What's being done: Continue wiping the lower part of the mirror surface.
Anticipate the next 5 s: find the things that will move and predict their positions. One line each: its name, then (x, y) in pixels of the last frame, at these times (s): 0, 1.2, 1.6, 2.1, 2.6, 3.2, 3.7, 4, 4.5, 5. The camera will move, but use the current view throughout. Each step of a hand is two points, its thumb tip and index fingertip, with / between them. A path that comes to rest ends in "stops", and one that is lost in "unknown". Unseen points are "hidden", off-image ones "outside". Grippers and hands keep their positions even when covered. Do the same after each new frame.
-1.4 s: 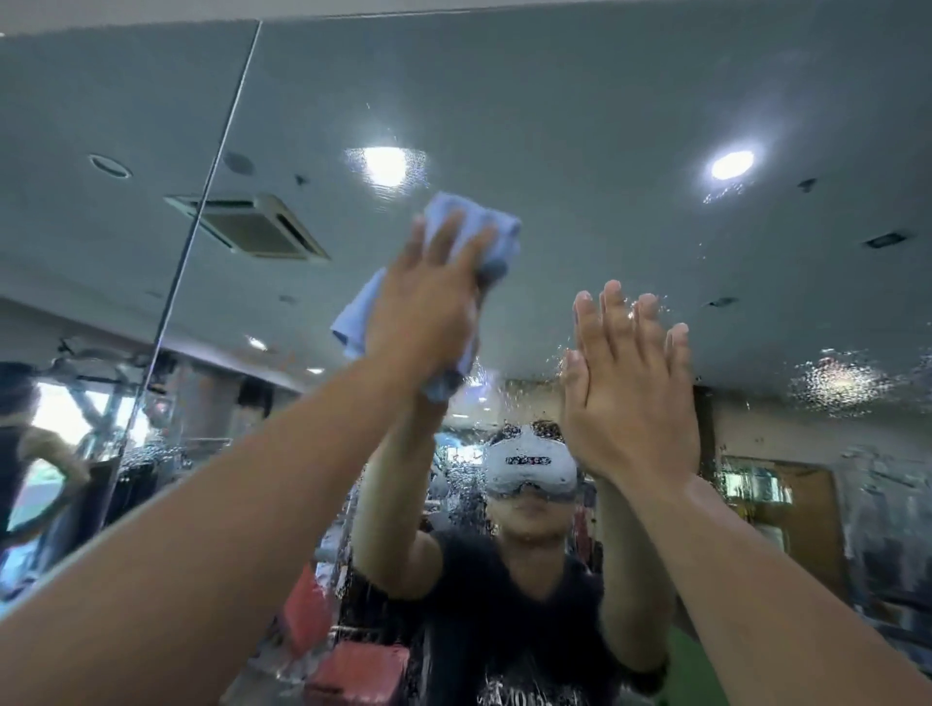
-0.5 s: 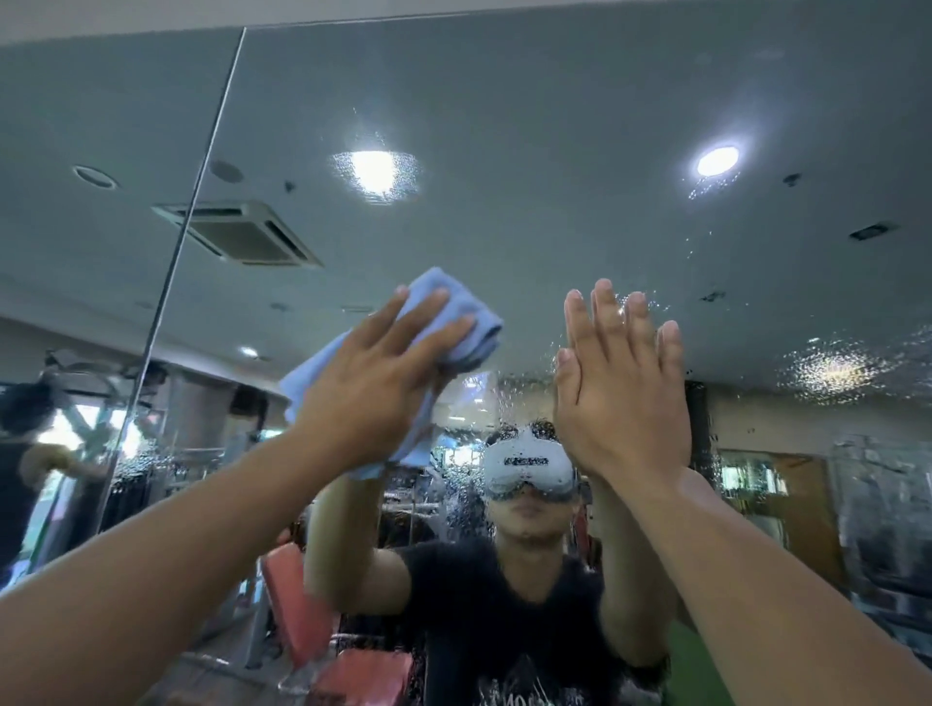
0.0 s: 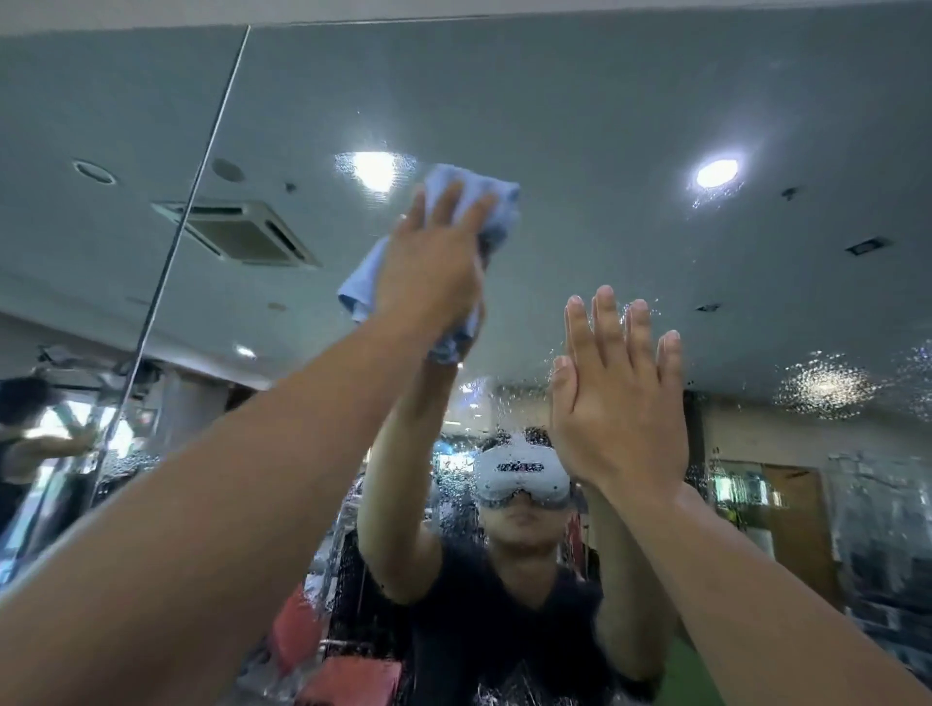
light blue cleaning cloth: (434, 258) (289, 363) (451, 301) (292, 290) (401, 367) (446, 272) (286, 313) (408, 359) (406, 309) (441, 317)
left hand: (461, 250)/(484, 211) (310, 353)/(337, 299) (488, 294)/(512, 246) (319, 257)/(320, 232) (426, 372)/(455, 322) (482, 257)/(502, 218) (312, 290)/(327, 247) (443, 366)/(474, 326) (441, 316)/(472, 281) (465, 324)/(501, 297)

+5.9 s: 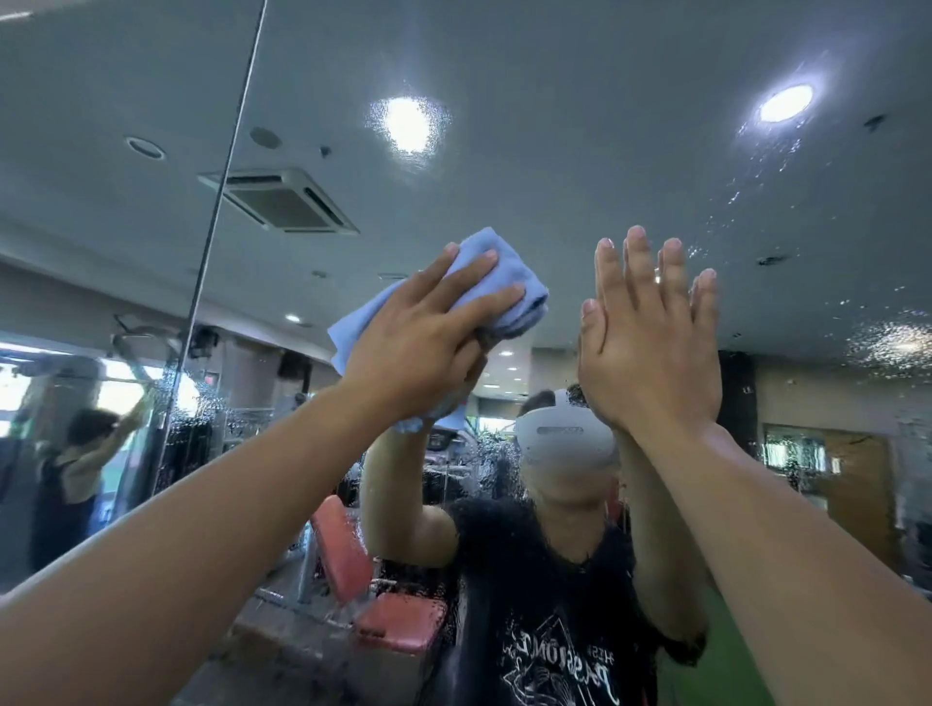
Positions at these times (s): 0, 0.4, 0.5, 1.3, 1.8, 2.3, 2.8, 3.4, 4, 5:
light blue cleaning cloth: (441, 320) (446, 346) (442, 316) (432, 216) (434, 214) (608, 173) (569, 279) (564, 382) (546, 273) (461, 187)
left hand: (471, 332)/(506, 296) (471, 358)/(514, 323) (468, 324)/(506, 283) (464, 196)/(482, 147) (465, 197)/(483, 148) (643, 178)/(673, 138) (605, 288)/(640, 256) (601, 407)/(644, 383) (574, 267)/(606, 209) (494, 156)/(499, 103)
right hand: (599, 301)/(619, 244) (599, 301)/(619, 242) (598, 302)/(618, 243) (598, 299)/(616, 246) (701, 291)/(702, 237) (824, 306)/(817, 243) (829, 310)/(815, 250) stops

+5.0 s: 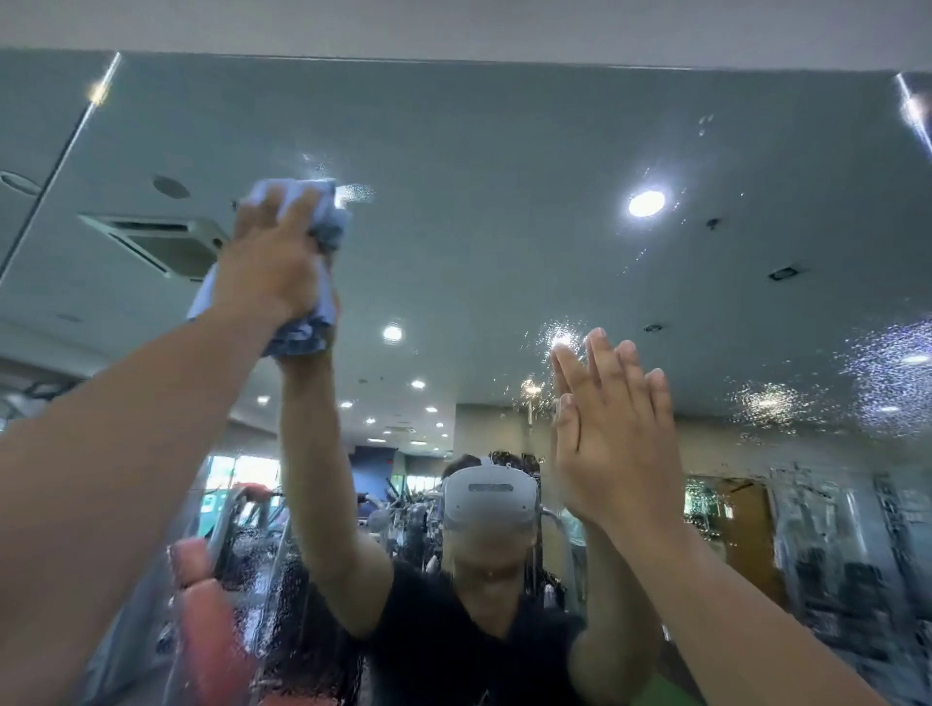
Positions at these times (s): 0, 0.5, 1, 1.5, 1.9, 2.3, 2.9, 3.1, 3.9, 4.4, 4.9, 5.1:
light blue cleaning cloth: (274, 266) (413, 270) (407, 446) (418, 309) (425, 477) (410, 328) (415, 417) (416, 373) (420, 434) (404, 438) (415, 400) (434, 402)
left hand: (303, 242)/(314, 195) (438, 264)/(464, 222) (448, 492)/(487, 470) (472, 308)/(483, 281) (457, 517)/(500, 519) (461, 330)/(475, 310) (463, 440)/(497, 414) (469, 386)/(488, 357) (471, 449)/(495, 408) (460, 426)/(470, 379) (458, 381)/(475, 331) (466, 415)/(503, 353)
right hand: (573, 396)/(570, 341) (570, 399)/(573, 340) (570, 396)/(571, 342) (572, 398)/(572, 341) (572, 396)/(571, 341) (572, 398)/(570, 339) (570, 395)/(570, 339) (571, 398)/(571, 340) (570, 397)/(570, 341) (598, 435)/(591, 377) (659, 471)/(658, 405) (656, 474)/(658, 408)

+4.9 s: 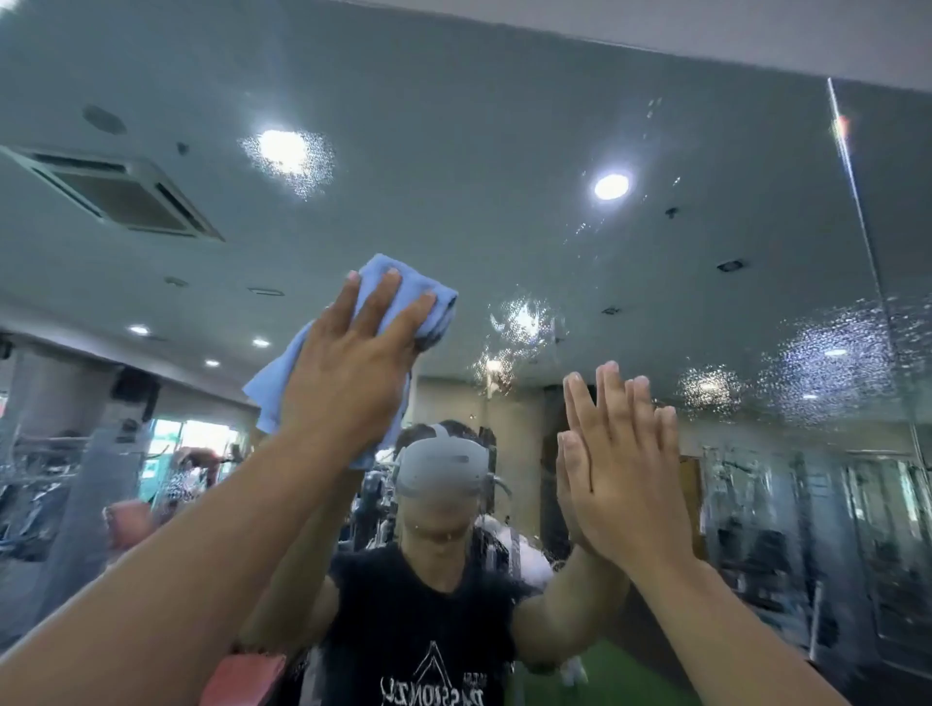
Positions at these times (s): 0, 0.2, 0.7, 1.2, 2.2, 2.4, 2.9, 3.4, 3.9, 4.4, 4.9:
light blue cleaning cloth: (354, 357) (374, 360) (387, 360) (479, 384) (391, 314) (420, 253) (491, 268) (473, 236) (523, 463) (557, 396) (540, 320)
left hand: (397, 340)/(417, 293) (406, 375)/(444, 316) (415, 372)/(462, 338) (486, 412)/(556, 358) (415, 296)/(446, 250) (453, 234)/(458, 188) (520, 263)/(552, 216) (502, 225)/(533, 198) (524, 490)/(599, 496) (569, 430)/(635, 405) (577, 326)/(592, 303)
right hand: (577, 430)/(583, 372) (575, 433)/(583, 374) (578, 432)/(583, 371) (674, 422)/(684, 368) (704, 418)/(711, 363) (703, 416)/(709, 361) (706, 419)/(709, 365) stops

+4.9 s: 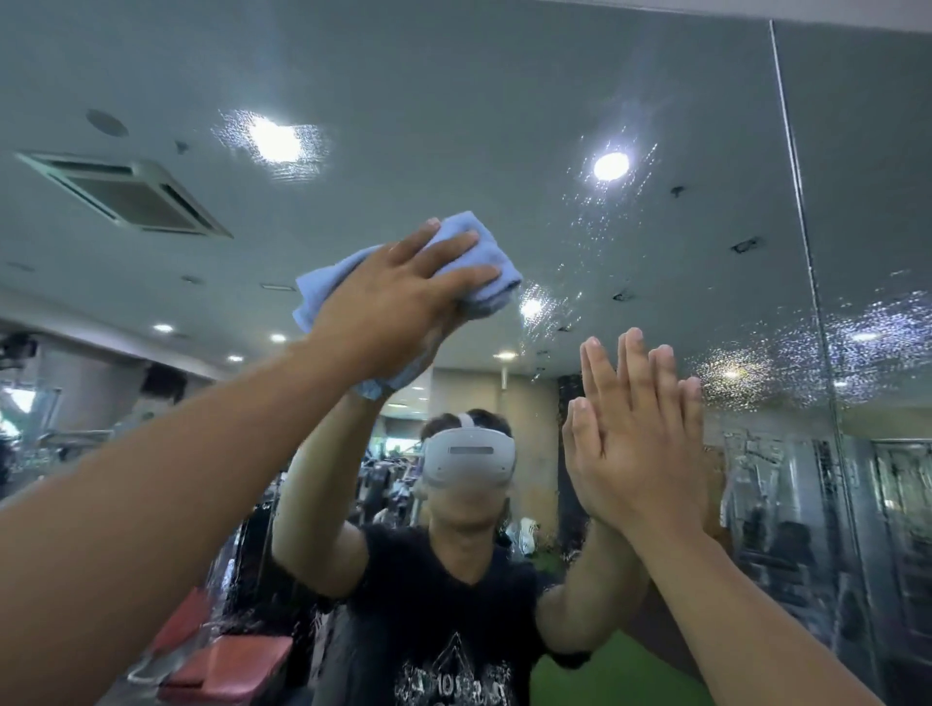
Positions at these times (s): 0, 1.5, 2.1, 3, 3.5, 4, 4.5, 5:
light blue cleaning cloth: (411, 291) (393, 413) (396, 458) (382, 348) (379, 439) (349, 291) (359, 285) (555, 224)
left hand: (445, 296)/(474, 272) (415, 443)/(475, 408) (400, 469)/(480, 466) (411, 360)/(457, 334) (386, 465)/(460, 450) (385, 285)/(415, 245) (403, 266)/(420, 240) (592, 214)/(615, 173)
right hand: (590, 399)/(602, 338) (588, 400)/(604, 337) (589, 399)/(602, 337) (588, 400)/(602, 338) (590, 395)/(605, 337) (589, 401)/(604, 339) (604, 394)/(615, 342) (813, 391)/(810, 340)

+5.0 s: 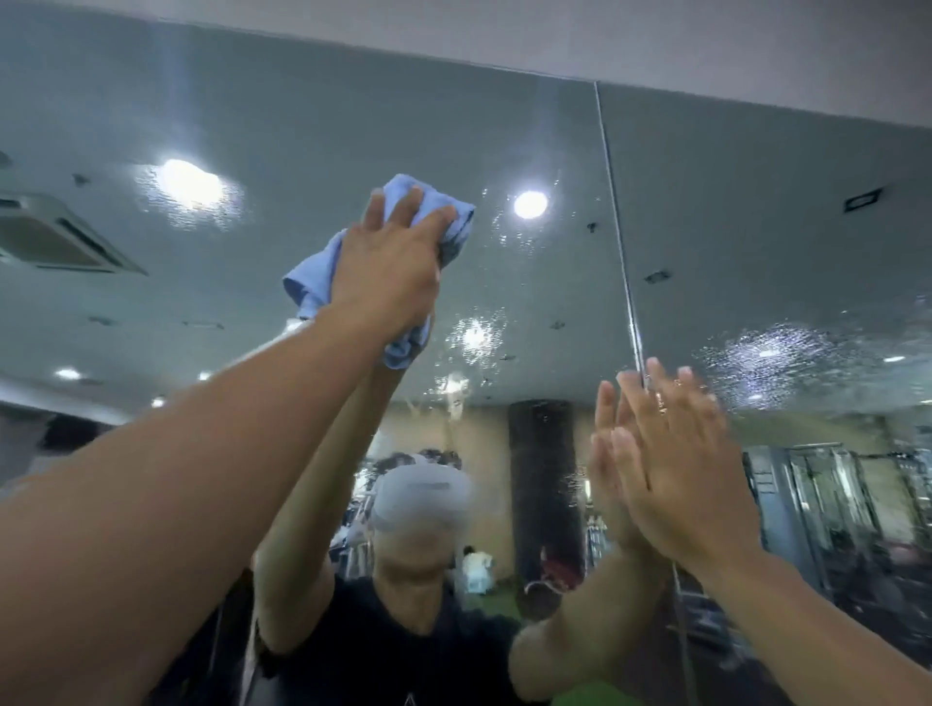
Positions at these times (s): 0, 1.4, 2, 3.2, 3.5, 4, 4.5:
light blue cleaning cloth: (384, 266) (566, 280) (543, 486) (558, 509) (539, 464) (537, 572) (430, 476)
left hand: (419, 257)/(441, 217) (606, 280)/(632, 267) (560, 543)/(624, 529) (583, 542)/(634, 522) (558, 484)/(616, 465) (556, 622)/(627, 600) (445, 506)/(517, 474)
right hand: (625, 426)/(629, 375) (660, 457)/(659, 390) (682, 460)/(671, 407) (680, 471)/(670, 410) (681, 472)/(673, 411) (679, 473)/(670, 412) (585, 470)/(579, 410)

